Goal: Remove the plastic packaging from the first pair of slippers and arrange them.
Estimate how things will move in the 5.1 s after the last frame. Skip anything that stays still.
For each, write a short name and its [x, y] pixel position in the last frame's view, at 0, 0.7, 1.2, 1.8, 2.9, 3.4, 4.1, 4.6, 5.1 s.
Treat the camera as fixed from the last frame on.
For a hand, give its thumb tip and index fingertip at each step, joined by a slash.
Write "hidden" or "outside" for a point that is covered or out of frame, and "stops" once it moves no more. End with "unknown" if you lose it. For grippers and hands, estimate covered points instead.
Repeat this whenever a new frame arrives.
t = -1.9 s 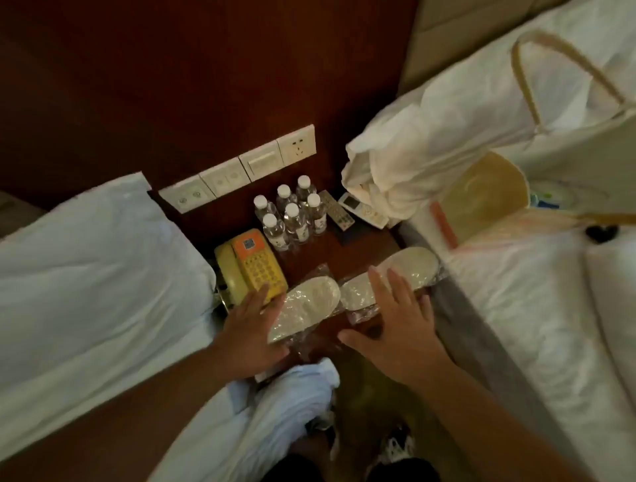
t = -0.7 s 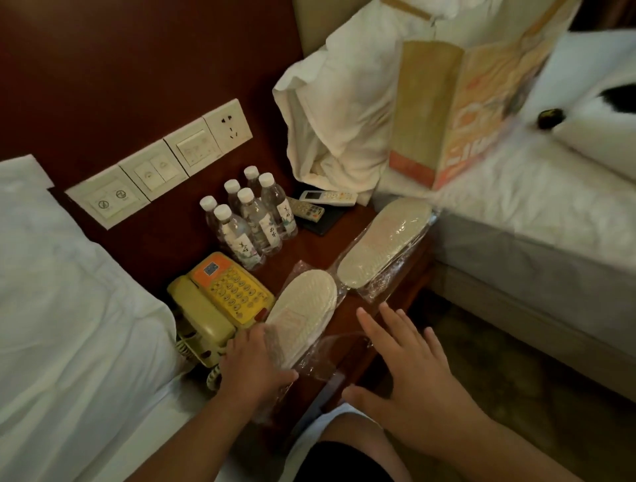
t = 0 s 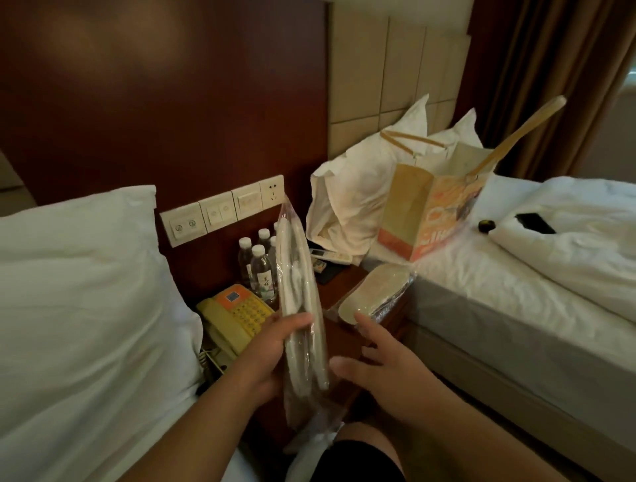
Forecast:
pair of plain white slippers: [301, 303] [325, 278] [305, 278] [314, 275] [357, 339] [359, 336] [359, 339] [391, 362] [418, 313]
clear plastic slipper wrapper: [301, 316] [322, 300] [305, 274] [312, 269] [304, 319] [291, 297] [270, 276] [256, 283] [249, 269]
left hand: [315, 319]/[312, 319] [303, 293]/[317, 286] [290, 254]/[339, 266] [306, 260]/[359, 279] [249, 261]/[265, 259] [225, 272]/[276, 266] [289, 280]/[279, 261] [272, 279]/[254, 267] [246, 262]/[251, 261]
right hand: [328, 359]/[351, 304] [369, 316]/[380, 274] [355, 322]/[375, 277] [336, 360]/[339, 328] [400, 376]/[398, 342] [409, 372]/[401, 342] [393, 365]/[408, 329] [401, 362]/[402, 347] [432, 316]/[424, 312]

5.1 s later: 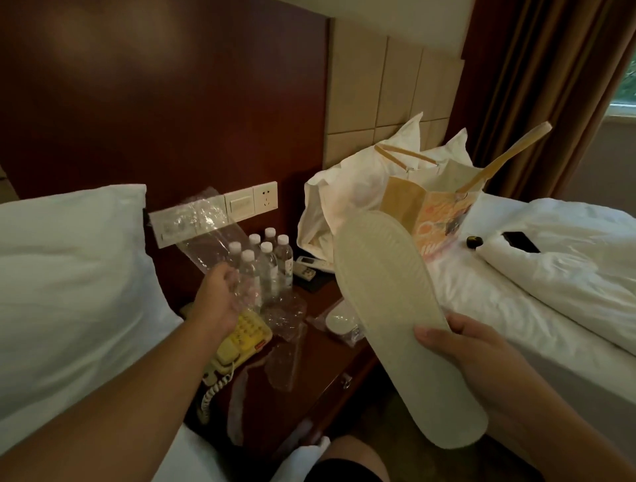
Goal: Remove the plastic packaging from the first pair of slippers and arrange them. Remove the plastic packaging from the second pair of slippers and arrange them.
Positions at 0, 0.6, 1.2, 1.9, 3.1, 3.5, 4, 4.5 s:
pair of plain white slippers: [405, 326] [344, 316] [285, 324] [270, 327] [283, 392] stops
clear plastic slipper wrapper: [237, 273] [277, 357] [310, 365] stops
pair of dark-trimmed white slippers: [344, 317] [344, 317] [344, 317] [344, 317] [372, 275] [333, 210] [267, 227] [283, 223]
clear plastic slipper wrapper: [340, 322] [340, 322] [340, 322] [340, 322] [370, 265] [378, 193] [355, 223] hidden
left hand: [234, 266]/[240, 266] [269, 355]/[258, 355] [309, 358]/[303, 347] [276, 367]/[231, 342] [331, 341]/[321, 318] [373, 268]/[345, 258] [307, 257]/[304, 254] [318, 266]/[318, 262]
right hand: [419, 330]/[412, 325] [382, 344]/[377, 341] [325, 333]/[318, 329] [337, 347]/[348, 339] [371, 317]/[377, 314] [357, 312]/[332, 289] [393, 310]/[388, 310] [394, 256]/[423, 232]

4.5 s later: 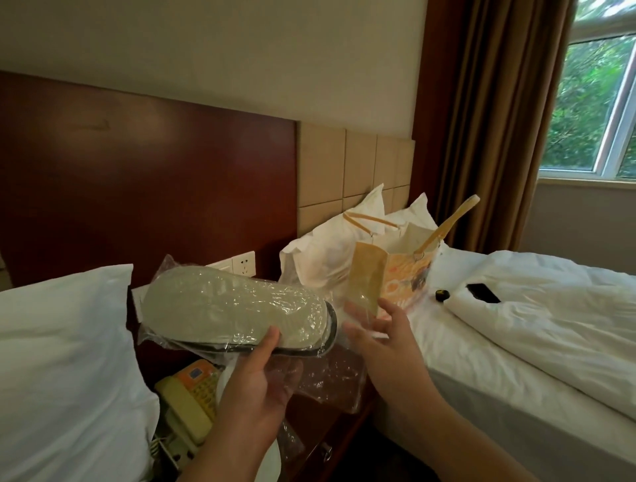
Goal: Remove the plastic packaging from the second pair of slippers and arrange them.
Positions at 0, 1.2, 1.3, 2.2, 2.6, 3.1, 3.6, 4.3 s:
pair of dark-trimmed white slippers: [238, 311] [242, 326] [244, 326] [265, 337] [278, 346] [295, 359] [319, 374] [336, 394]
clear plastic slipper wrapper: [256, 323] [249, 333] [252, 333] [258, 346] [248, 345] [241, 349] [229, 353] [217, 348]
left hand: [281, 335]/[283, 330] [291, 350]/[289, 344] [292, 352]/[290, 346] [245, 342]/[251, 341] [228, 339]/[221, 334] [221, 341]/[217, 334] [212, 346]/[211, 344] [258, 358]/[259, 357]
right hand: [341, 322]/[366, 299] [335, 327]/[327, 306] [336, 338]/[327, 310] [328, 367]/[331, 342] [348, 373]/[364, 357] [361, 383]/[373, 359] [362, 383]/[362, 363] [360, 398]/[368, 386]

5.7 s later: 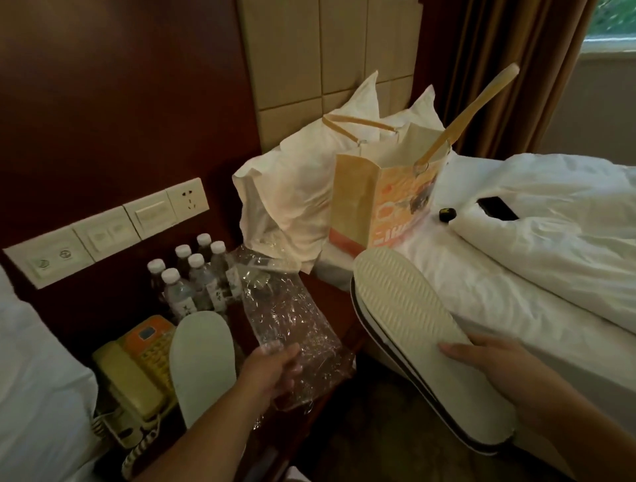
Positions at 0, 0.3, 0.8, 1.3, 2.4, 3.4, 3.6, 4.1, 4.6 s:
pair of dark-trimmed white slippers: [429, 348] [428, 334] [366, 326] [313, 342] [289, 369] [254, 430] [268, 446] [308, 421] [293, 451]
clear plastic slipper wrapper: [288, 323] [148, 379] stops
left hand: [298, 348]/[285, 345] [305, 340]/[268, 338] [321, 332]/[320, 322] [298, 357]/[281, 319] [238, 399]/[238, 332] [233, 381]/[235, 331] [244, 390]/[247, 313] [274, 443]/[280, 310] [287, 439]/[299, 403]
right hand: [442, 345]/[437, 348] [440, 334]/[436, 338] [377, 323]/[378, 322] [275, 438]/[334, 306] [367, 417]/[342, 359] [287, 399]/[232, 360] [295, 391]/[244, 340] [346, 333]/[289, 257] [298, 354]/[233, 287]

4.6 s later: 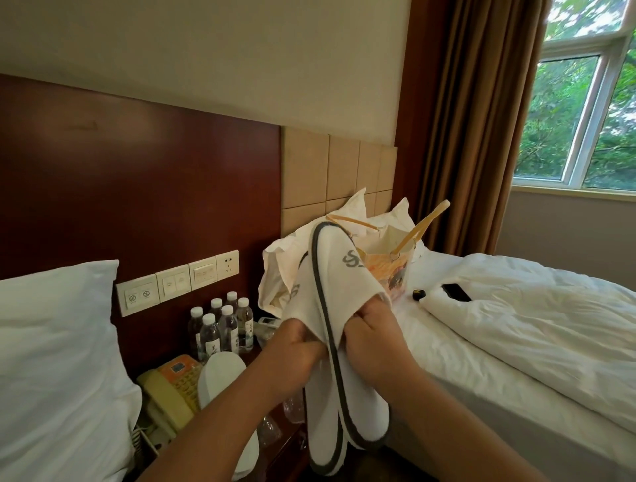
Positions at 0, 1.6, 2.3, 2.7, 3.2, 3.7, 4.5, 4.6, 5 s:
pair of dark-trimmed white slippers: [336, 343] [336, 338] [367, 358] [360, 354] [364, 349] [366, 354] [381, 340] [390, 341] [418, 352]
left hand: [331, 347]/[337, 330] [307, 369]/[311, 363] [352, 397]/[365, 357] [287, 294]/[290, 300] [284, 297]/[293, 318] [280, 309]/[290, 327] [292, 330]/[309, 339] [304, 339]/[318, 350] [361, 368]/[363, 321]
right hand: [339, 308]/[326, 280] [360, 365]/[363, 354] [361, 360]/[378, 322] [364, 364]/[355, 344] [363, 347]/[347, 327] [362, 351]/[353, 351] [380, 339]/[369, 341] [373, 331]/[382, 352] [376, 356]/[392, 364]

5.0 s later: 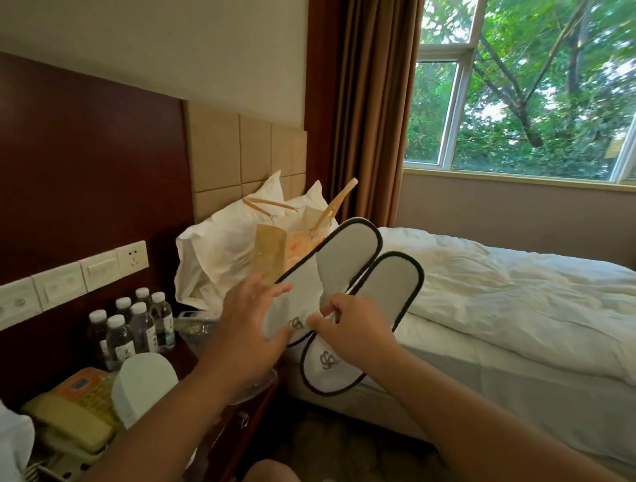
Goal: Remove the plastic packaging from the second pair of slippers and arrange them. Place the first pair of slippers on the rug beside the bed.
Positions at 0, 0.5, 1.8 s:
pair of dark-trimmed white slippers: [343, 303] [402, 317] [537, 481]
left hand: [296, 326]/[294, 283] [377, 361]/[367, 334] outside/[515, 470]
right hand: [308, 313]/[323, 318] [403, 329]/[401, 333] [535, 474]/[518, 466]

